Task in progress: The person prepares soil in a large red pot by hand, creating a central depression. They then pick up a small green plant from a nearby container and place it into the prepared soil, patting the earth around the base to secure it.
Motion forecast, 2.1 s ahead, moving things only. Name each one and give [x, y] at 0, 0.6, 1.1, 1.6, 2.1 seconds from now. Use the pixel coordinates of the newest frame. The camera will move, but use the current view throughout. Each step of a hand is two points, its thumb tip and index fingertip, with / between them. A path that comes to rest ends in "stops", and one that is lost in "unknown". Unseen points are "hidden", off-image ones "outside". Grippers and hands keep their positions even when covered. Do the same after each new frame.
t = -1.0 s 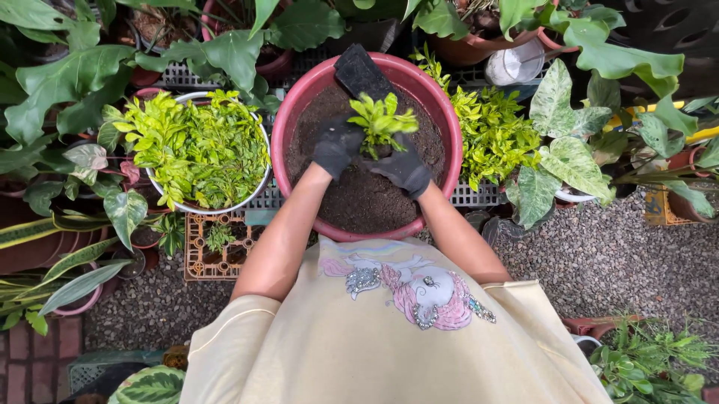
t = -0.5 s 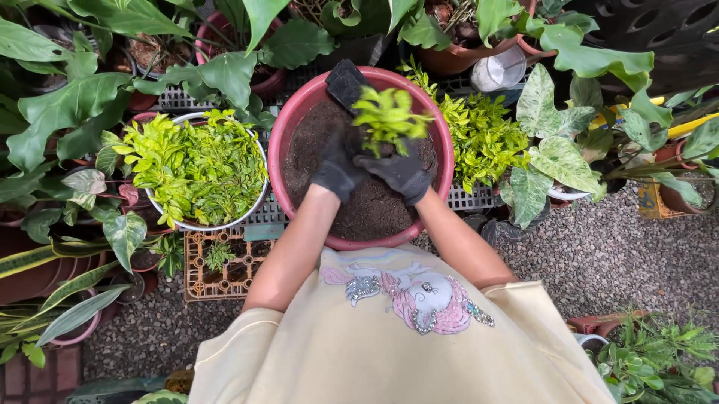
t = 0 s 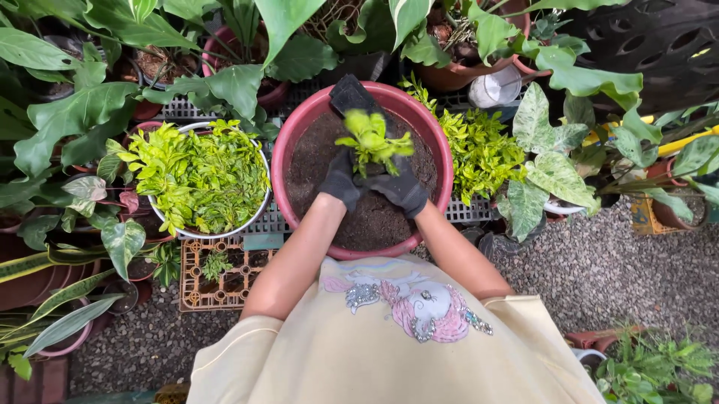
small green plant in black nursery bag: [373, 147] [371, 122] [376, 129] [388, 138] [360, 150]
left hand: [351, 134]/[373, 129] [336, 114]/[354, 96] [349, 115]/[364, 101] [324, 134]/[360, 133] [347, 144]/[368, 139]
right hand: [358, 178]/[363, 142] [412, 129]/[375, 114] [360, 179]/[356, 160] [358, 184]/[367, 143] [347, 187]/[357, 146]

